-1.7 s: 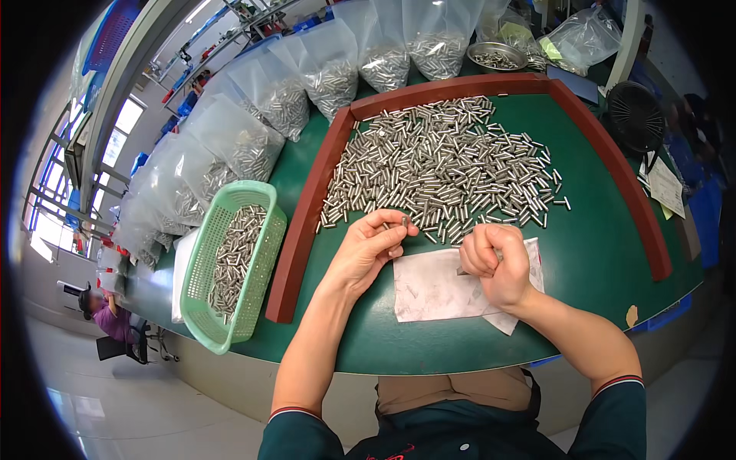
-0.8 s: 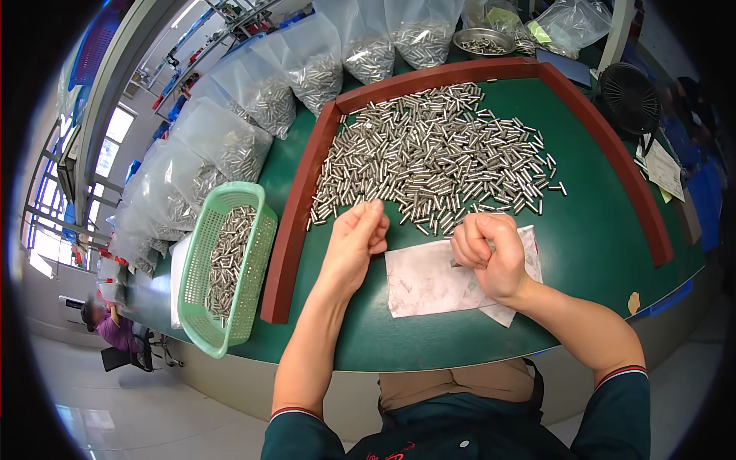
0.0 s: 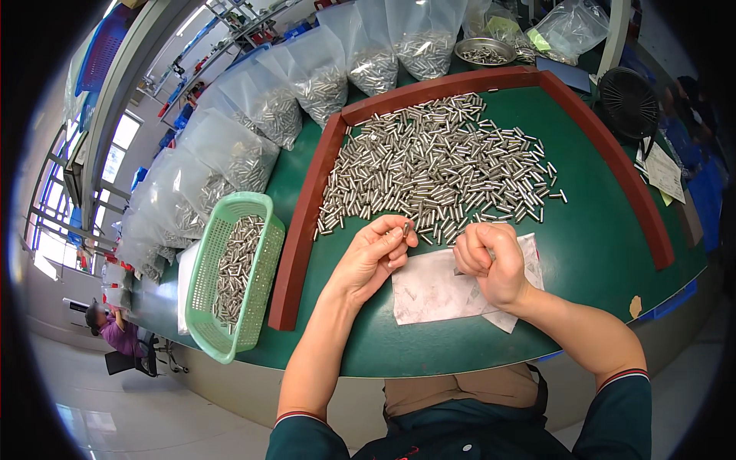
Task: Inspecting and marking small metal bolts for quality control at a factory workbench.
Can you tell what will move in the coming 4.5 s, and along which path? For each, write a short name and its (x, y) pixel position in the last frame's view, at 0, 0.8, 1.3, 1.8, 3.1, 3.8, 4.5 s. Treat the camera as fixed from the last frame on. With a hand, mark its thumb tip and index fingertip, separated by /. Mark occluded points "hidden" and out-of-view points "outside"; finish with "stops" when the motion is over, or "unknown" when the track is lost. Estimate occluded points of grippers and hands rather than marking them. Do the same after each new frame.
small steel bolt: (406, 230) (439, 280) (440, 281) (440, 282) hidden hidden hidden
small steel bolt: hidden hidden hidden hidden hidden (411, 246) (425, 276)
left hand: (398, 229)/(407, 225) (435, 286)/(426, 280) (435, 285)/(423, 285) (433, 286)/(423, 285) (390, 227)/(397, 249) (403, 241)/(412, 243) (420, 277)/(410, 273)

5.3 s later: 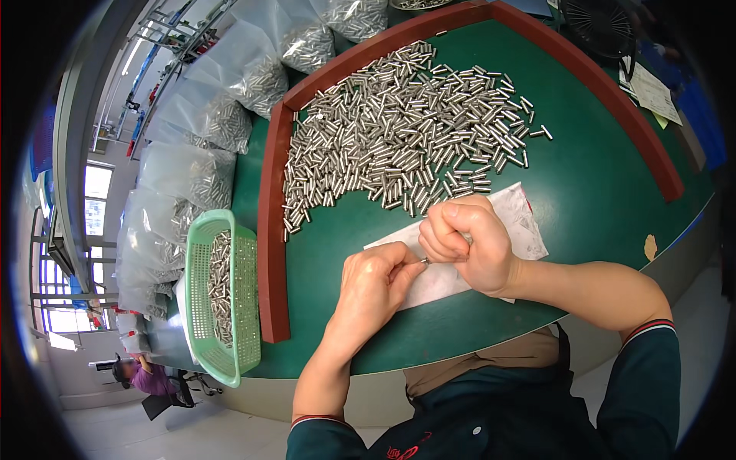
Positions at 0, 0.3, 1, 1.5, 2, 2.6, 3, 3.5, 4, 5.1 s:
small steel bolt: (423, 261) (422, 264) (371, 230) hidden hidden hidden hidden hidden hidden hidden
small steel bolt: hidden hidden hidden (393, 203) (394, 209) (428, 256) (426, 257) hidden hidden (364, 219)
left hand: (416, 267)/(408, 266) (417, 267)/(407, 270) (360, 224)/(377, 224) (381, 212)/(375, 209) (388, 216)/(381, 212) (416, 260)/(408, 261) (416, 261)/(407, 261) (417, 262)/(408, 264) (419, 259)/(413, 254) (349, 209)/(364, 209)

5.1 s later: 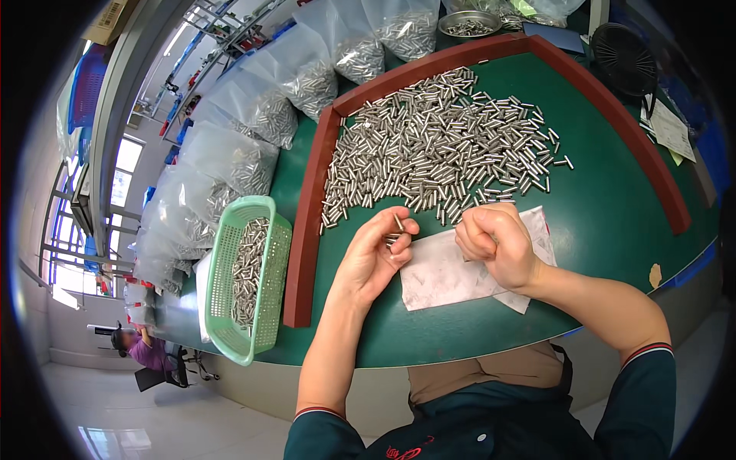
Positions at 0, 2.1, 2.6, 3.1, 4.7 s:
small steel bolt: hidden hidden (413, 211) (404, 218) (445, 276)
left hand: (386, 212)/(400, 214) (381, 203)/(399, 211) (409, 216)/(401, 215) (394, 215)/(403, 210) (434, 281)/(428, 280)
right hand: (472, 214)/(494, 248) (471, 220)/(490, 250) (470, 220)/(489, 250) (471, 221)/(489, 250) (468, 229)/(488, 263)

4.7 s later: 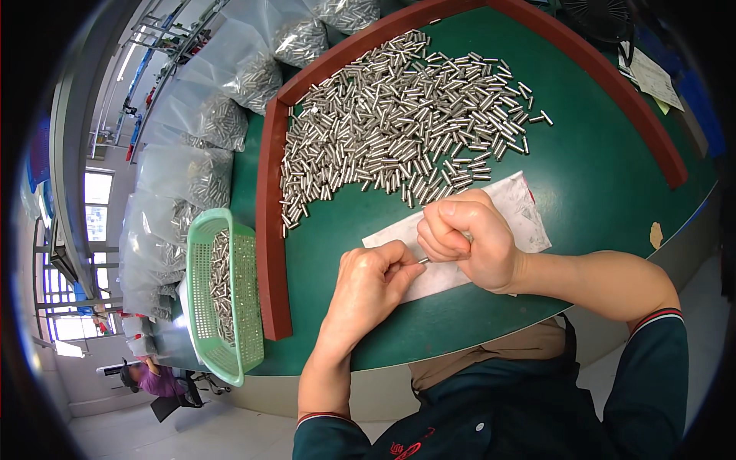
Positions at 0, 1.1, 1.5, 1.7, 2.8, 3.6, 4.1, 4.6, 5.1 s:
small steel bolt: (423, 261) (394, 227) (368, 214) hidden hidden hidden hidden hidden hidden
left hand: (412, 268)/(405, 267) (391, 237)/(389, 242) (358, 211)/(377, 202) (326, 204)/(344, 207) (394, 141)/(373, 104) (408, 153)/(391, 119) (361, 193)/(349, 162) (361, 213)/(356, 203) (372, 206)/(367, 201)
right hand: (439, 210)/(469, 245) (450, 200)/(480, 238) (442, 199)/(474, 232) (453, 197)/(482, 228) (442, 210)/(473, 242) (437, 235)/(465, 259) (440, 232)/(471, 258) (443, 216)/(477, 249) (458, 201)/(488, 240)

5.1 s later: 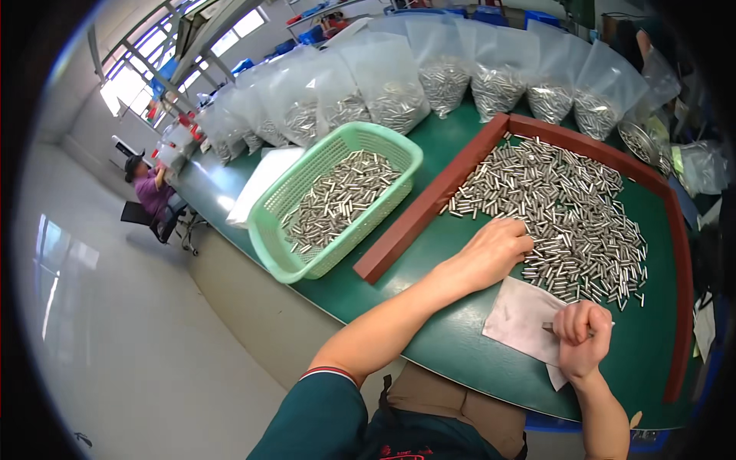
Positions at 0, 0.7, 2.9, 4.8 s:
left hand: (519, 259)/(521, 254) (534, 267)/(537, 257) (520, 264)/(516, 256) (505, 244)/(507, 235)

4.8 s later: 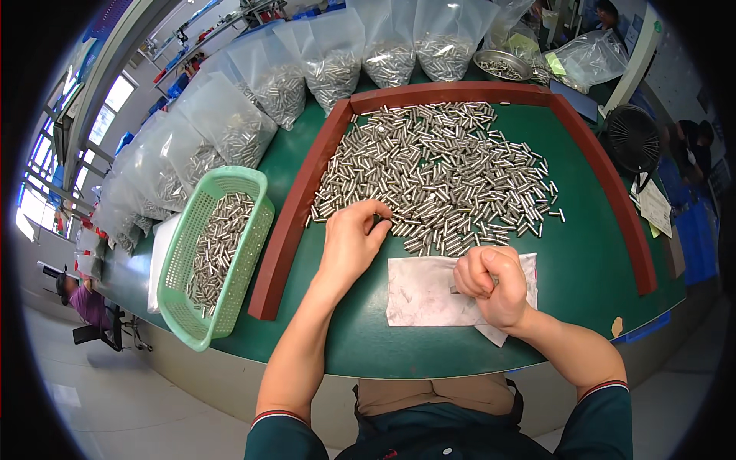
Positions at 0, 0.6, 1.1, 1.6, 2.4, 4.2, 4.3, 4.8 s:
small steel bolt: hidden hidden (403, 214) (399, 216) (444, 287) stops
left hand: (383, 226)/(382, 216) (396, 218)/(392, 217) (395, 214)/(405, 205) (394, 214)/(406, 209) (434, 285)/(424, 280) (431, 292)/(420, 288) stops
right hand: (479, 256)/(490, 289) (478, 255)/(490, 288) (481, 250)/(490, 283) (480, 250)/(490, 285) (496, 243)/(497, 283) unknown

